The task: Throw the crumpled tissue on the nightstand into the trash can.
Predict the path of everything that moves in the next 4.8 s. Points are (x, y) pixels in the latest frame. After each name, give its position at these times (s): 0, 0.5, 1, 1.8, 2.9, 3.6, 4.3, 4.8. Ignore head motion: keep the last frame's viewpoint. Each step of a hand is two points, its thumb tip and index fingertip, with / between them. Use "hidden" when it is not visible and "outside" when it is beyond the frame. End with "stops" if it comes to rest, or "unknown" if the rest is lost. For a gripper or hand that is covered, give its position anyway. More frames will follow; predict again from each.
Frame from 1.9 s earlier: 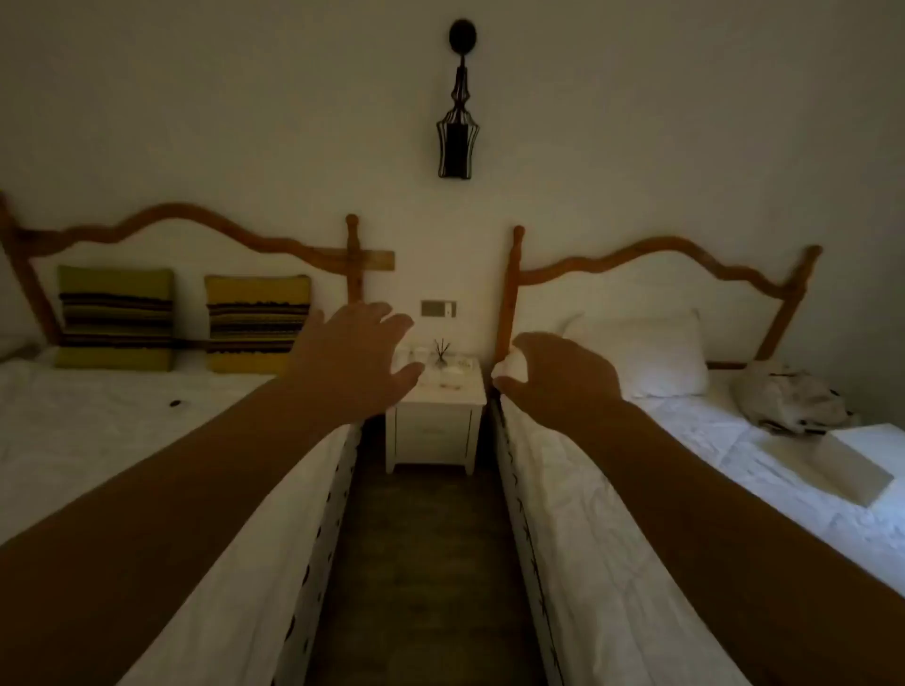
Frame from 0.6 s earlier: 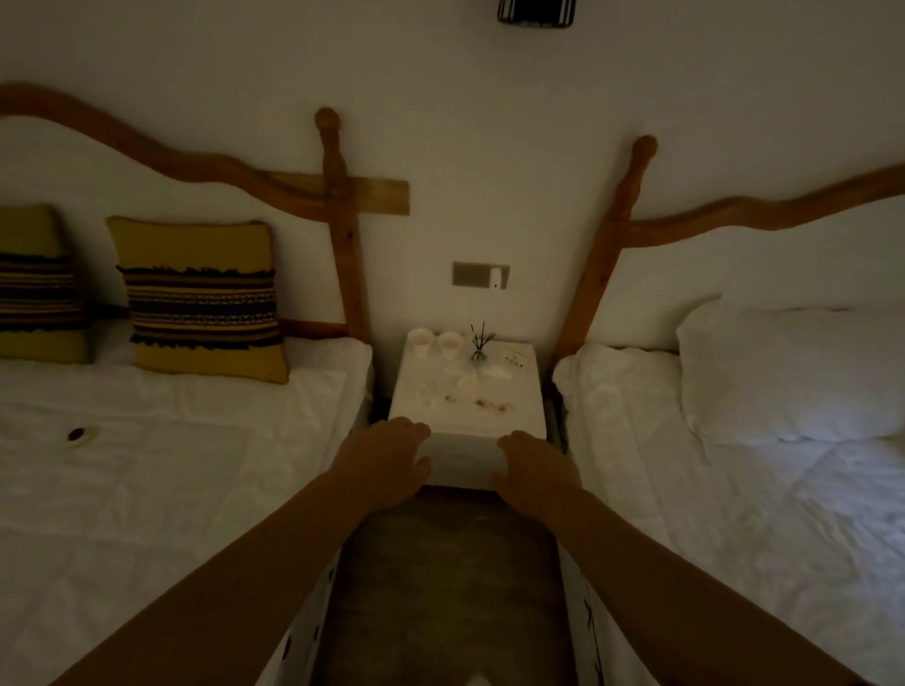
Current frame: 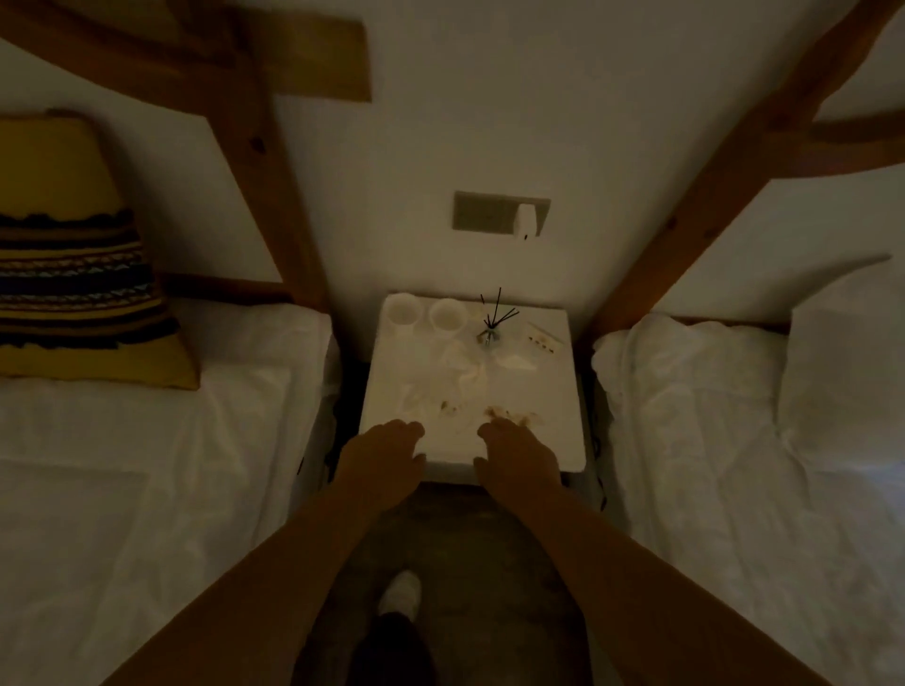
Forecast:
crumpled white tissue: (464, 368) (464, 368) (466, 382) (465, 404) hidden hidden hidden hidden
left hand: (424, 449)/(421, 425) (423, 413)/(419, 389) (443, 378)/(441, 356) (459, 401)/(452, 391) unknown
right hand: (479, 455)/(482, 429) (471, 387)/(463, 357) (490, 377)/(489, 351) (474, 391)/(475, 390) unknown

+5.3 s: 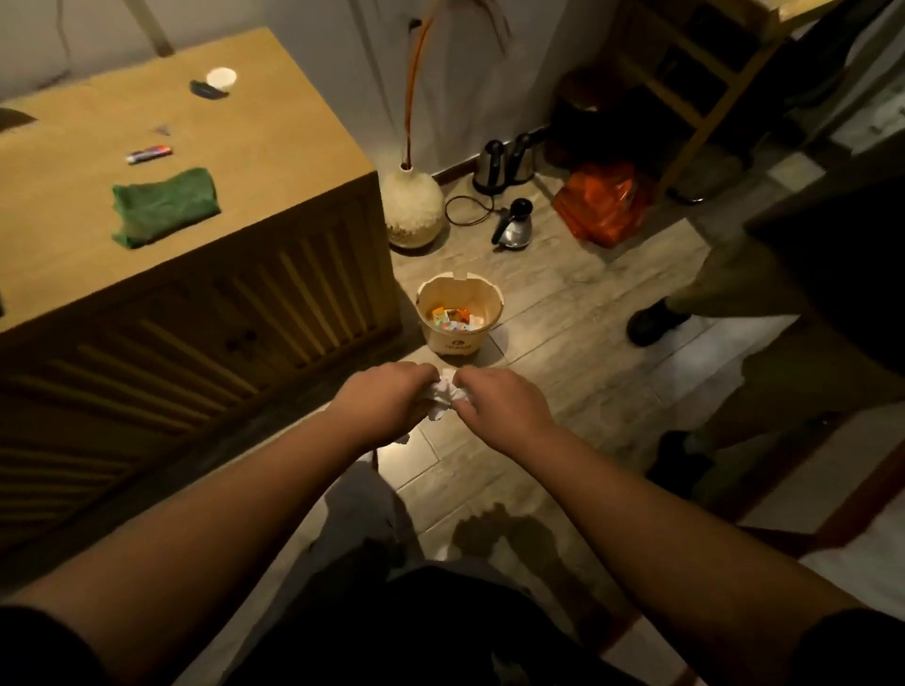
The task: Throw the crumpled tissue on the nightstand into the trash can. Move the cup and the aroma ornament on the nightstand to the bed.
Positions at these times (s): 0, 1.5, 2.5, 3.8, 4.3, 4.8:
crumpled white tissue: (445, 389) (451, 333) (451, 333) hidden hidden hidden
left hand: (434, 401)/(439, 378) (446, 300)/(452, 285) (607, 275)/(661, 255) unknown
right hand: (454, 396)/(455, 383) (461, 302)/(464, 295) (614, 316)/(635, 324) unknown

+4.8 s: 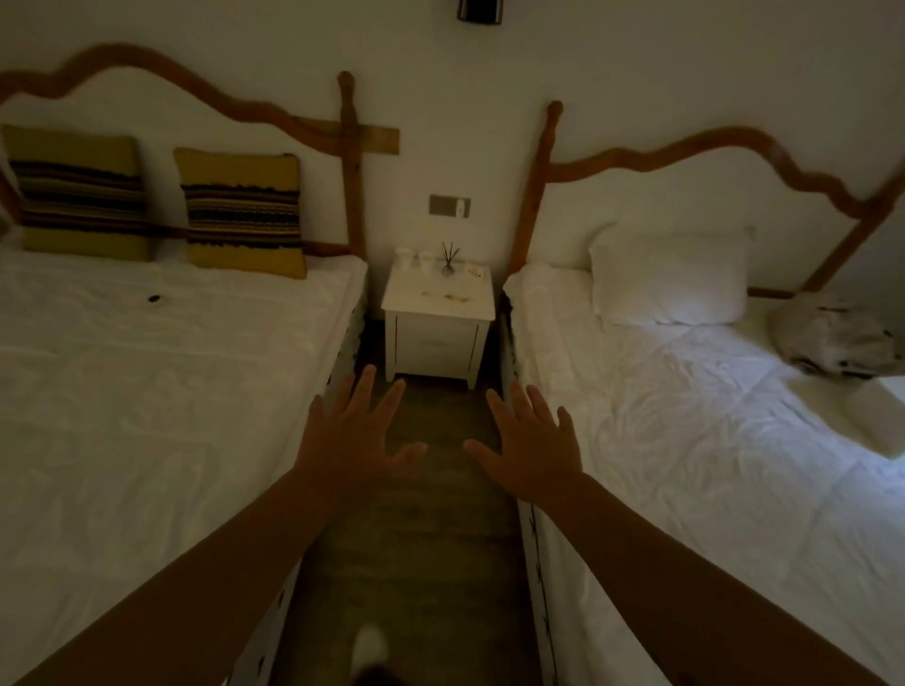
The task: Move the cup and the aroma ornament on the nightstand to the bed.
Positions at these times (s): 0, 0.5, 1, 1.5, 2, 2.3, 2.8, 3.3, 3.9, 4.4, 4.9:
white cup: (404, 256) (404, 256) (404, 256) (404, 256) (404, 256) (404, 256) (407, 264) (377, 261) (281, 282) (215, 364) (221, 377)
white cup: (426, 259) (426, 259) (426, 259) (426, 259) (426, 259) (426, 259) (422, 262) (397, 259) (300, 267) (229, 341) (229, 353)
left hand: (425, 440)/(398, 372) (405, 280)/(390, 250) (412, 231)/(403, 213) (399, 234)/(398, 221) (410, 262)/(409, 245) (410, 264)/(410, 248) (410, 267)/(410, 253) (384, 262)/(377, 250) (296, 283)/(276, 269) (236, 358)/(203, 352) (244, 371)/(203, 363)
right hand: (467, 438)/(493, 383) (433, 296)/(454, 274) (437, 244)/(442, 230) (411, 242)/(420, 232) (412, 268)/(418, 248) (419, 267)/(423, 249) (416, 268)/(419, 253) (394, 264)/(394, 249) (303, 275)/(289, 258) (239, 349)/(212, 337) (238, 362)/(210, 349)

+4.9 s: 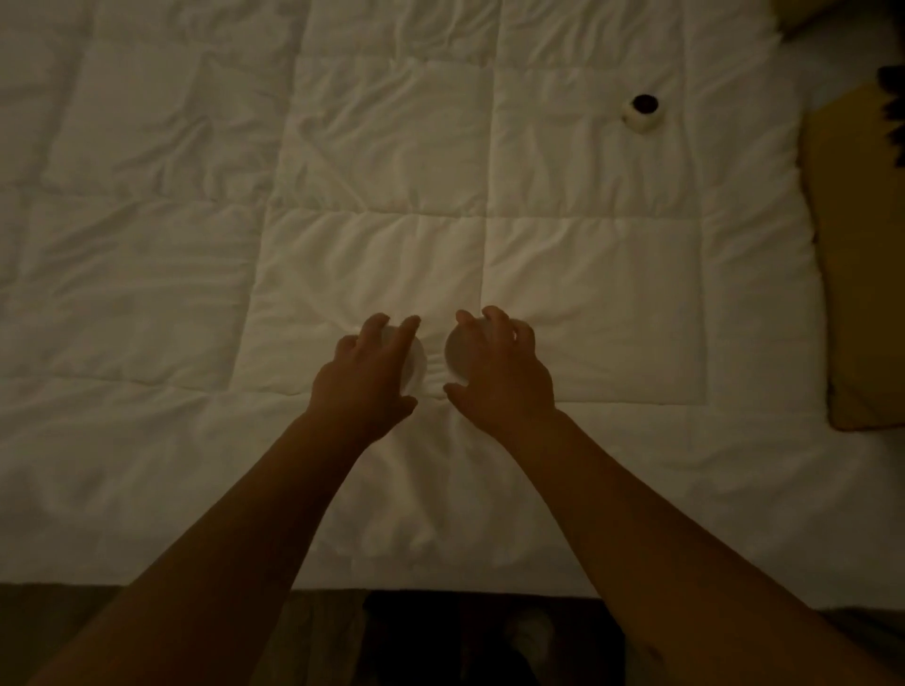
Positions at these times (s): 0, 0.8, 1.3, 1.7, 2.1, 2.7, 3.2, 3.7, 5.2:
reed diffuser with white flower: outside outside outside outside outside outside outside (844, 564) (571, 390)
small white printed sign: outside outside outside outside outside outside outside outside (653, 396)
left hand: (417, 407)/(412, 314) (678, 444)/(675, 357) outside outside outside outside outside (850, 584)/(833, 521) (577, 419)/(540, 367)
right hand: (443, 384)/(464, 310) (704, 455)/(759, 410) outside outside outside outside outside outside (672, 413)/(682, 373)

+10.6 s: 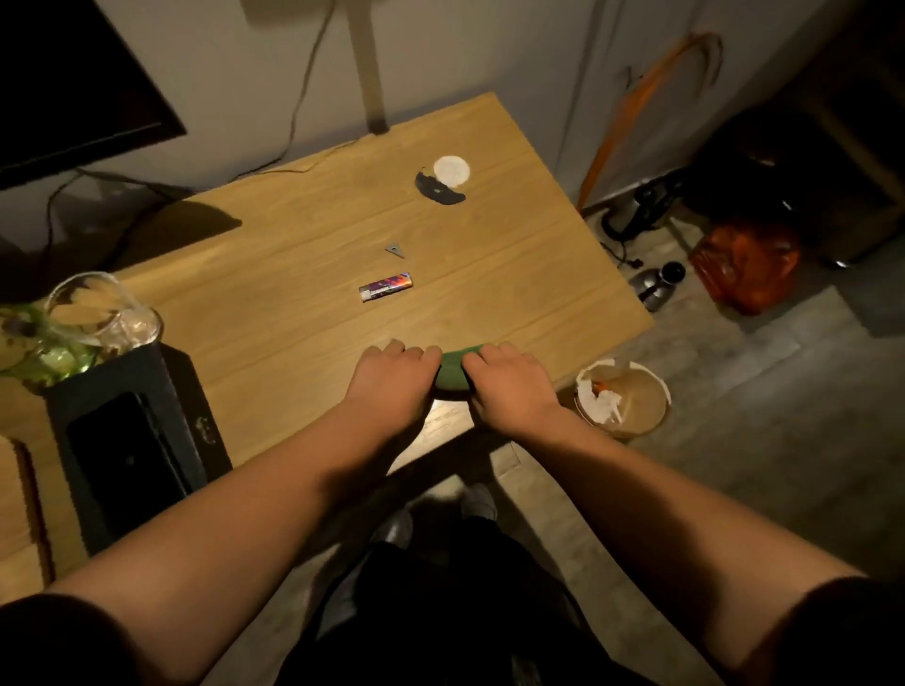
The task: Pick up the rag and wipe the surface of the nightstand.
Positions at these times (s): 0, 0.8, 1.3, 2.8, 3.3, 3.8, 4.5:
green rag: (452, 372) outside outside hidden hidden hidden hidden
left hand: (428, 386)/(431, 364) outside outside unknown
right hand: (478, 394)/(471, 369) outside outside unknown

